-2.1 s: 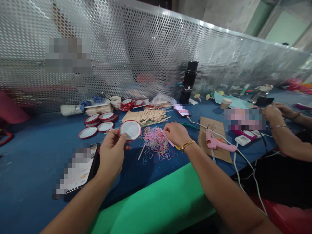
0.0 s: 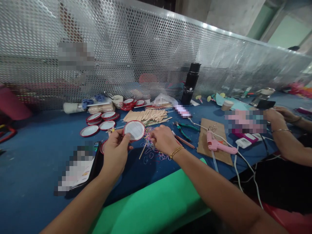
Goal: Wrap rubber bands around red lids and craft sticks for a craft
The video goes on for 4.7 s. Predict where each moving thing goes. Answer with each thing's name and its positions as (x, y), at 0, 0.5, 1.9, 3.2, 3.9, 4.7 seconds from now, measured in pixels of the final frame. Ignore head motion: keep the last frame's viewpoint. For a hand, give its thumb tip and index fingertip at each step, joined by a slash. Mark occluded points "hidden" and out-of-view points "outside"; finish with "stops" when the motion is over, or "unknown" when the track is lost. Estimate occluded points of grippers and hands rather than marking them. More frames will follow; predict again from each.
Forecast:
red-rimmed jar lid with white inside: (134, 131) (134, 131) (153, 153) (151, 166) stops
left hand: (133, 134)/(129, 133) (132, 134)/(130, 133) (149, 148)/(149, 148) (58, 161)/(68, 157) (60, 166)/(69, 160) (60, 168)/(63, 161)
right hand: (154, 139)/(152, 140) (151, 138)/(150, 138) (159, 132)/(154, 132) (101, 182)/(100, 167) (90, 179)/(89, 161) (89, 179)/(94, 158)

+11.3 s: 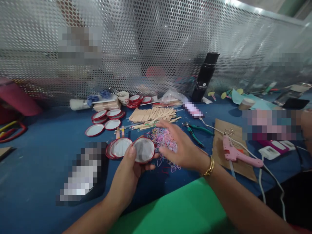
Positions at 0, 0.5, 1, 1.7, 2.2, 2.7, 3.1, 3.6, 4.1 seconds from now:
red-rimmed jar lid with white inside: (144, 150) (147, 162) (141, 166) (157, 186) (153, 175) (150, 174) (148, 168) (144, 165) (146, 170)
left hand: (138, 145)/(146, 141) (136, 158)/(151, 154) (135, 161)/(152, 160) (153, 179)/(163, 191) (153, 172)/(166, 167) (145, 168)/(159, 154) (138, 161)/(155, 151) (138, 161)/(149, 146) (134, 162)/(151, 148)
right hand: (161, 148)/(157, 121) (168, 132)/(164, 132) (140, 138)/(133, 136) (93, 152)/(81, 153) (129, 130)/(116, 121) (158, 137)/(149, 128) (166, 136)/(161, 134) (168, 129)/(169, 131) (165, 135)/(164, 135)

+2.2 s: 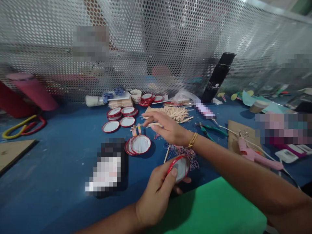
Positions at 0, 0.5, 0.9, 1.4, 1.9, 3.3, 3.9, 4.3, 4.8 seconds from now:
red-rimmed jar lid with white inside: (179, 170) (177, 168) (173, 163) (170, 160) (174, 164) (174, 169) (170, 162) (169, 160) (166, 160)
left hand: (180, 167)/(189, 164) (174, 163)/(180, 151) (164, 156)/(175, 148) (165, 156)/(169, 142) (161, 156)/(172, 145) (169, 159)/(174, 151) (170, 155)/(170, 152) (162, 148)/(168, 149) (158, 144)/(171, 148)
right hand: (153, 126)/(141, 116) (179, 134)/(170, 125) (185, 134)/(179, 132) (186, 127)/(186, 129) (183, 132)/(181, 133) (169, 129)/(170, 130) (174, 134)/(176, 138) (179, 130)/(179, 134) (178, 133)/(176, 133)

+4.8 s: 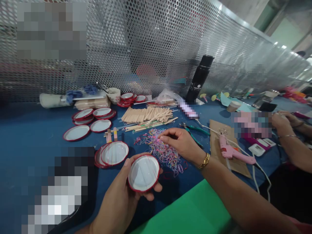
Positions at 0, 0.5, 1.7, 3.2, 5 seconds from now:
red-rimmed jar lid with white inside: (144, 174) (147, 173) (147, 168) (151, 173) (142, 178)
left hand: (135, 154)/(152, 157) (159, 172)/(152, 157) (163, 178)/(148, 152) (144, 166)/(152, 158) (140, 160)/(144, 163)
right hand: (160, 139)/(159, 138) (159, 137)/(160, 139) (164, 132)/(165, 136) (149, 158)/(144, 160) (173, 139)/(178, 150)

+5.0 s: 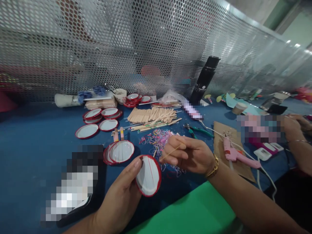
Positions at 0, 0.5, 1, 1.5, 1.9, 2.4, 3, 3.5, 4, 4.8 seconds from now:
red-rimmed jar lid with white inside: (148, 175) (148, 161) (158, 162) (161, 162) (162, 161) (164, 167) (168, 171) (166, 168) stops
yellow rubber band: (171, 153) (168, 148) (158, 147) (161, 167) (160, 163) (164, 169) (158, 176) (156, 173) stops
left hand: (146, 159)/(149, 161) (145, 155)/(146, 159) (158, 161)/(155, 151) (162, 167)/(156, 155) (154, 160)/(153, 157) (161, 166)/(155, 165) (165, 170)/(159, 170) (162, 169)/(154, 168) (163, 169)/(155, 167) (162, 168)/(157, 169)
right hand: (178, 140)/(182, 151) (164, 174)/(159, 126) (158, 192)/(153, 149) (159, 187)/(154, 147) (159, 186)/(154, 147) (166, 207)/(154, 152) (167, 219)/(148, 159) (169, 215)/(150, 157) (170, 217)/(150, 157) (167, 211)/(149, 159)

